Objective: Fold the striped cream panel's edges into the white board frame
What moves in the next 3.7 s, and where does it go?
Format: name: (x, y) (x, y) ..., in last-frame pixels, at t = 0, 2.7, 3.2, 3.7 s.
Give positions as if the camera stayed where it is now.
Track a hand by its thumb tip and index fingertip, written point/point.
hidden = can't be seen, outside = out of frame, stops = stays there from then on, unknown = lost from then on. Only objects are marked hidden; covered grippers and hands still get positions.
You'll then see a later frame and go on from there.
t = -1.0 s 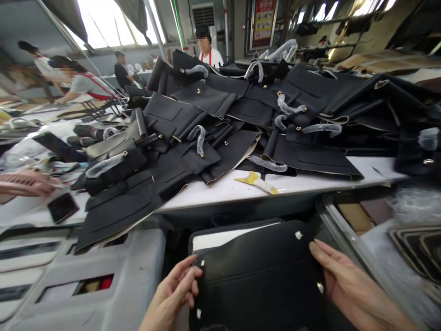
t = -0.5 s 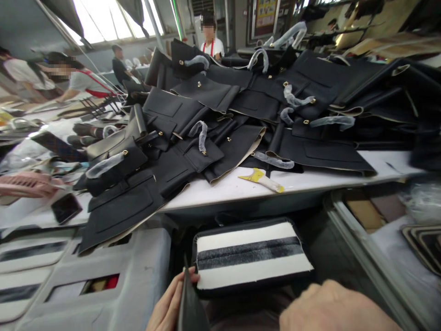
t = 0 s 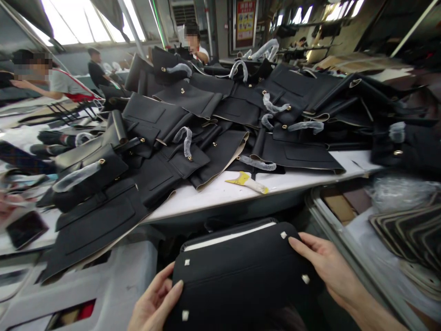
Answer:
black leather base panel with metal studs: (245, 280) (237, 259) (230, 258) (240, 259)
left hand: (184, 277)/(178, 262) (183, 281)/(177, 274) unknown
right hand: (290, 239)/(280, 235) (288, 250)/(288, 242) (298, 251)/(291, 240) (293, 255)/(294, 240)

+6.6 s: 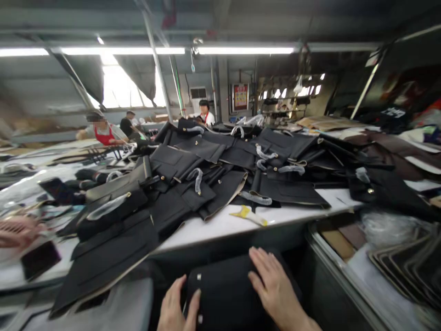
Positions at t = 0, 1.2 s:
black leather base panel with metal studs: (238, 292) (249, 280)
left hand: (189, 296)/(180, 287) (217, 298)/(210, 319)
right hand: (254, 271)/(250, 251) (283, 279)/(294, 291)

